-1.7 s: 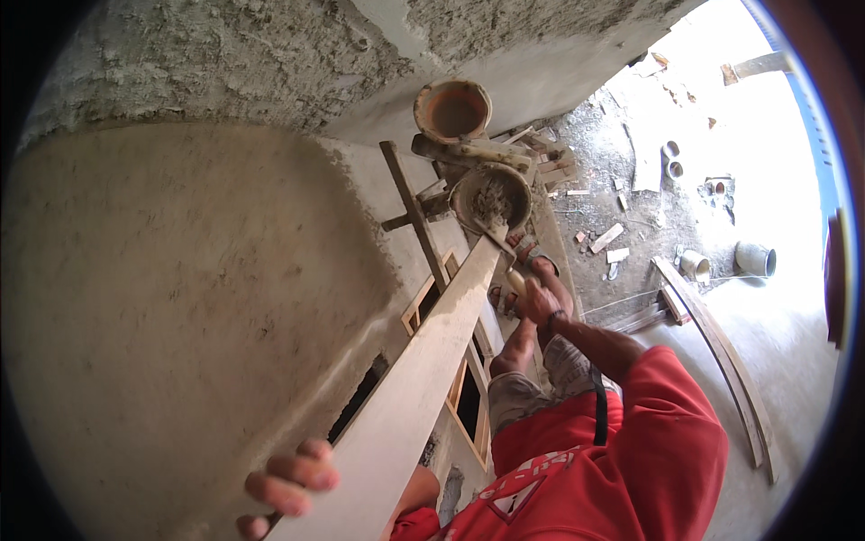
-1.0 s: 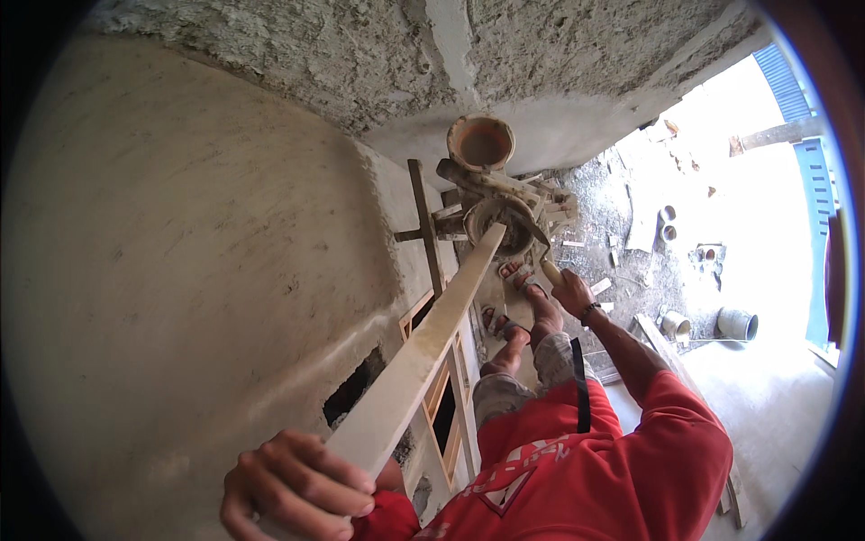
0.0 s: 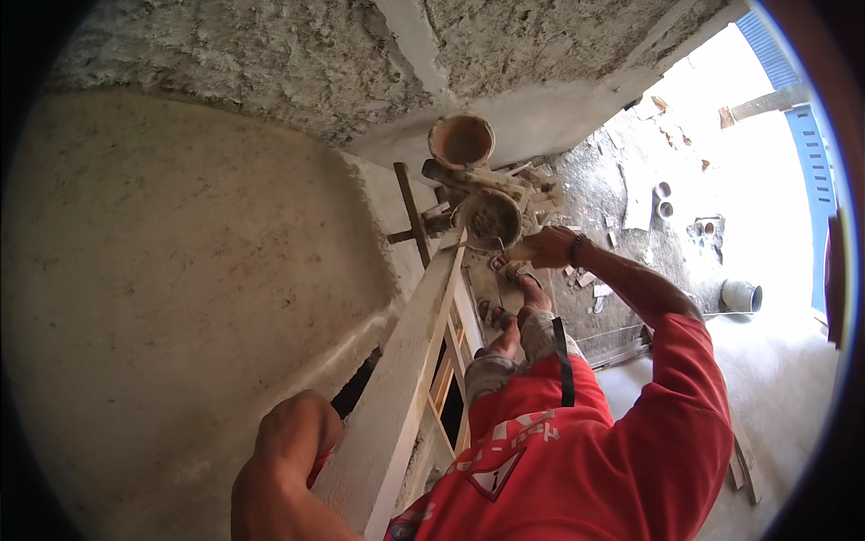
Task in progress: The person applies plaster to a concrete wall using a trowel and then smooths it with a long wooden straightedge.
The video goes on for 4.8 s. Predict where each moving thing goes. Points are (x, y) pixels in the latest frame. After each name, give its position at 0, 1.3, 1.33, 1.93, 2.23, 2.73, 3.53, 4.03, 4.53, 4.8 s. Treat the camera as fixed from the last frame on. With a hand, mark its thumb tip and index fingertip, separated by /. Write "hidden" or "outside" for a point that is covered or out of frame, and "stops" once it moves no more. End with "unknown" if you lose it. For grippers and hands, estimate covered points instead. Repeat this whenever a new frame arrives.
long wooden straightedge: (408, 368) outside outside outside outside (470, 526) (456, 521) stops
wooden-handled trowel: (499, 248) (536, 217) (529, 212) (453, 233) (457, 242) (468, 256) (484, 258) (468, 274) (529, 254) (539, 246)
left hand: outside outside outside outside outside outside outside outside outside (401, 474)/(413, 466)
right hand: (535, 263)/(523, 249) (569, 222)/(582, 220) (562, 217)/(574, 214) (482, 217)/(488, 209) (487, 230)/(491, 220) (502, 246)/(506, 237) (530, 254)/(536, 244) (509, 266)/(517, 260) (568, 266)/(573, 260) (573, 261)/(584, 265)

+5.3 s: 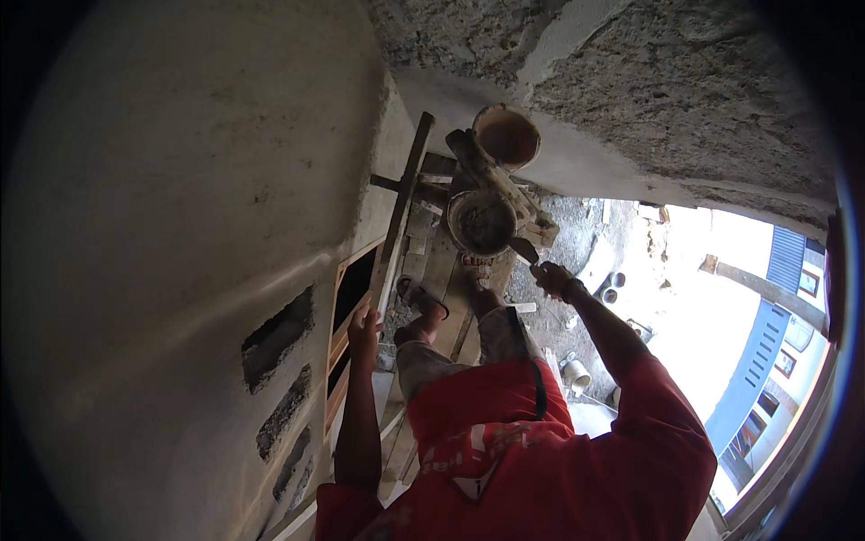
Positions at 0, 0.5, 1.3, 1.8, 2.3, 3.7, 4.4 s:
wooden-handled trowel: (527, 253) (492, 231) (503, 241) stops
orange water bucket: (506, 138) (506, 138) (498, 141) (510, 140) (508, 138) (520, 199) (526, 198)
left hand: (371, 311)/(370, 308) (449, 238)/(437, 237) (460, 228)/(441, 219) (465, 229)/(445, 214) (462, 227)/(448, 210) stops
right hand: (534, 280)/(537, 275) (504, 244)/(501, 239) (521, 159)/(528, 152) (518, 162)/(522, 149) (524, 155)/(523, 152) (554, 222)/(556, 213) (560, 223)/(563, 213)

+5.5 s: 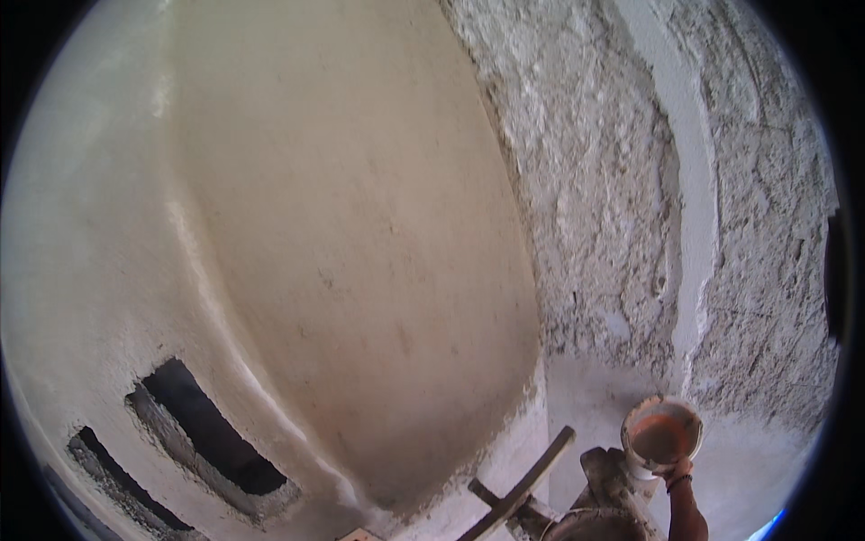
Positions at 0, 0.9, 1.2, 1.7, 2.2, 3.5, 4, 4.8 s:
gray mortar bucket: (595, 529) (584, 533) outside outside outside outside outside outside
left hand: (563, 530)/(563, 528) outside outside stops
right hand: (676, 454)/(672, 452) outside outside outside outside outside outside outside

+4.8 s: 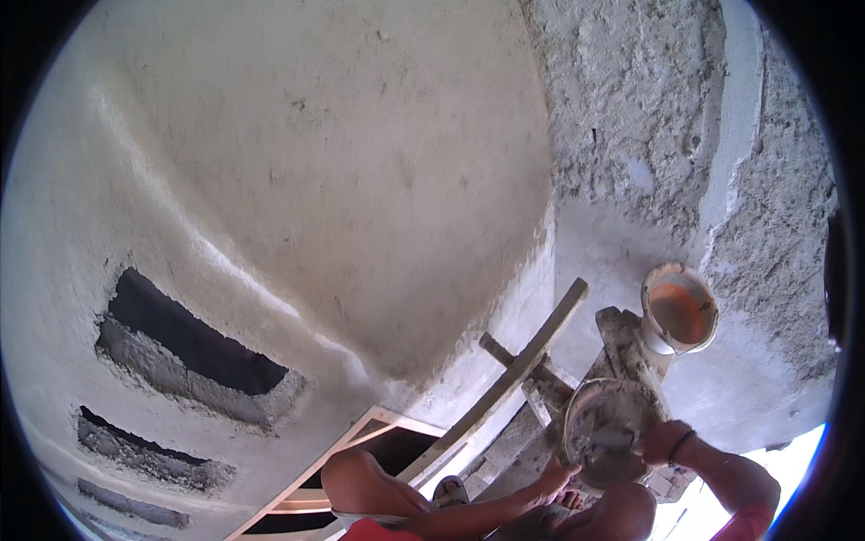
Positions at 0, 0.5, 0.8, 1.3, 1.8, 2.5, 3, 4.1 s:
right hand: (647, 459)/(651, 449) (640, 451)/(648, 439) (643, 470)/(650, 457) (658, 446)/(661, 436) (649, 468)/(650, 458) (647, 455)/(651, 444) (653, 439)/(659, 433) (649, 462)/(650, 456)

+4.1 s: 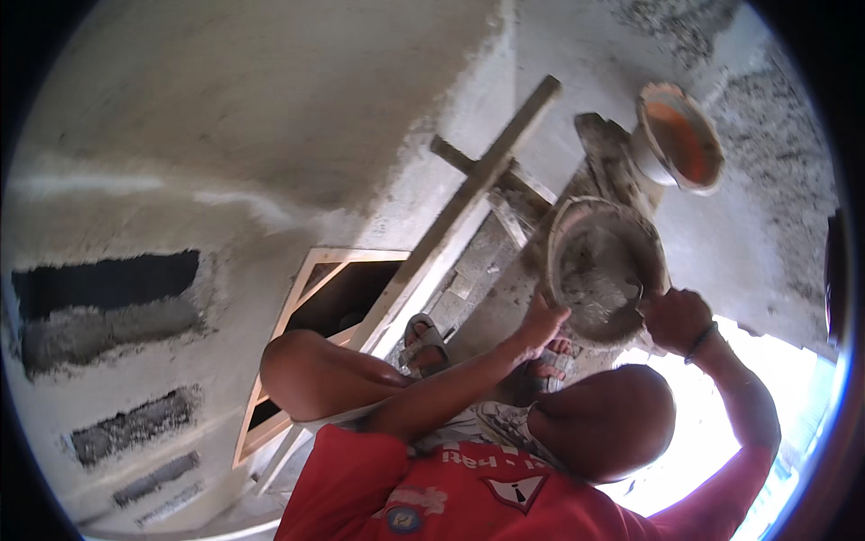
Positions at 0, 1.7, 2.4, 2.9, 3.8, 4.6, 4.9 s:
wooden-handled trowel: (618, 295) (606, 297) (621, 298) (617, 291) (618, 296) (611, 272) hidden
gray mortar bucket: (605, 269) (608, 272) (618, 271) (605, 276) (604, 273) (602, 260) (606, 241)
left hand: (573, 310)/(559, 286) (572, 308)/(559, 285) (578, 306)/(564, 285) (568, 310)/(561, 288) (564, 309)/(554, 285) (562, 295)/(561, 297) (575, 268)/(571, 267)
right hand: (653, 323)/(654, 314) (646, 327)/(651, 328) (643, 321)/(645, 315) (647, 324)/(647, 319) (656, 325)/(657, 327) (627, 299)/(633, 285) (647, 282)/(649, 265)

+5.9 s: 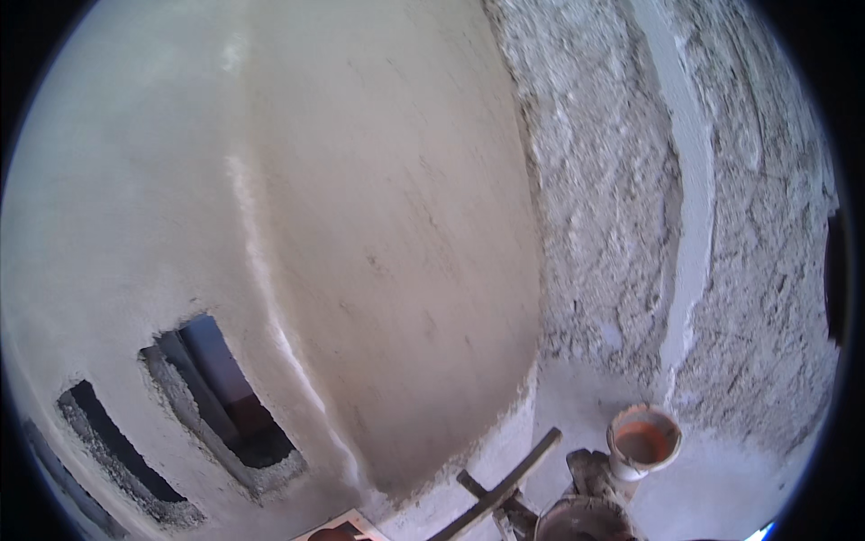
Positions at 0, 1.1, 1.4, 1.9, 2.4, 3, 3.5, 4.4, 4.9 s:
wooden-handled trowel: hidden outside (619, 457) (611, 244) (572, 235) (533, 179) (514, 143) (499, 113) outside
gray mortar bucket: (585, 522) (569, 540) (549, 516) (544, 358) (536, 385) (506, 309) (499, 228) (476, 120) (453, 124)
left hand: outside outside outside/(483, 532) (440, 400)/(435, 400) (438, 432)/(426, 433) (414, 364)/(410, 375) (427, 263)/(425, 287) (415, 104)/(408, 150) (391, 110)/(378, 152)
right hand: outside/(599, 538) outside (648, 465)/(650, 471) (675, 218)/(672, 250) (649, 219)/(675, 247) (608, 166)/(629, 179) (612, 105)/(596, 128) (586, 87)/(566, 93) outside

